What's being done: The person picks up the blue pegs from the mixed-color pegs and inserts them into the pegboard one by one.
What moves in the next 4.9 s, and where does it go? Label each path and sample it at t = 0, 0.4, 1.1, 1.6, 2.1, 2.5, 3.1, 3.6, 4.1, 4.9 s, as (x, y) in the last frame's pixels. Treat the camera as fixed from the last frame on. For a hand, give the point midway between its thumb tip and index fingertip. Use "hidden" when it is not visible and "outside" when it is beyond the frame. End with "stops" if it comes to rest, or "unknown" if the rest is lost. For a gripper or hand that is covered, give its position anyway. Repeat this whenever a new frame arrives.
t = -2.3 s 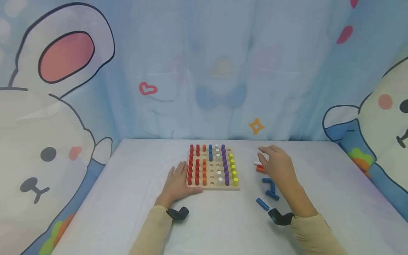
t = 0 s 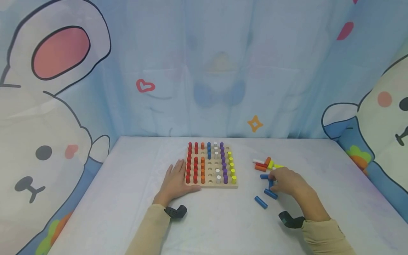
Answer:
blue wooden peg: (271, 183) (271, 183) (270, 182) (269, 181) (267, 180) (266, 178) (266, 176) (261, 176) (257, 174) (241, 161)
right hand: (279, 185) (277, 185) (277, 184) (276, 183) (275, 181) (274, 179) (271, 178) (269, 174) (266, 170) (252, 159)

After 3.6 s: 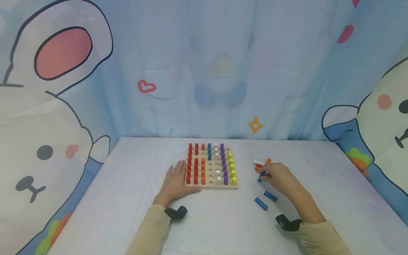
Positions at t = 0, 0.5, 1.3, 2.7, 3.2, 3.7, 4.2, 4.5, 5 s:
blue wooden peg: (261, 177) (257, 175) (242, 162) (212, 157) (210, 161) stops
right hand: (269, 176) (266, 171) (253, 160) (225, 156) (222, 158) stops

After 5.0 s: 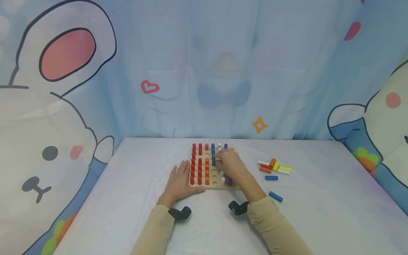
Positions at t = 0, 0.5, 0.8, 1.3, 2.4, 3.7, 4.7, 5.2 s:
blue wooden peg: (266, 205) (266, 205) (266, 205) (266, 205) (265, 204) (251, 181) (246, 168) (247, 168)
right hand: (226, 158) (235, 160) (247, 167) (266, 188) (275, 205) (260, 181) (254, 169) (254, 169)

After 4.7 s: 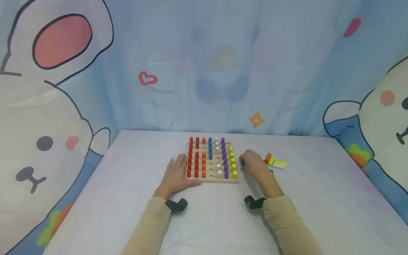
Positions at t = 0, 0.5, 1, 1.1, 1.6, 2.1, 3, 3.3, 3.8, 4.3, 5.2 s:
blue wooden peg: (242, 162) (243, 162) (243, 161) (243, 161) (241, 157) (226, 154) (211, 162) stops
right hand: (250, 164) (250, 163) (249, 162) (249, 161) (250, 154) (237, 153) (220, 160) (220, 160) (220, 160) (221, 160) (236, 154)

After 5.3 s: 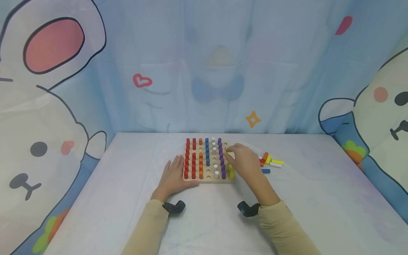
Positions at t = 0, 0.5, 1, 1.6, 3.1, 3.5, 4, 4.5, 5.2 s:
blue wooden peg: (266, 171) (266, 171) (266, 171) (262, 172) (261, 167) (258, 164) (251, 162) (241, 159) (218, 160)
right hand: (236, 153) (260, 155) (273, 165) (273, 168) (268, 170) (263, 167) (258, 162) (251, 158) (229, 158)

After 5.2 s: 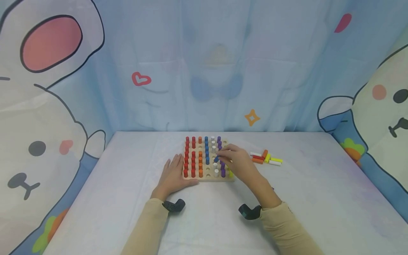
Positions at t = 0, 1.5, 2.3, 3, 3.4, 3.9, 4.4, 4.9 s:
blue wooden peg: (217, 158) (206, 167) (210, 159) (208, 167) stops
right hand: (229, 157) (215, 167) (218, 159) (218, 164) (218, 164) (218, 164) (218, 165) (239, 155)

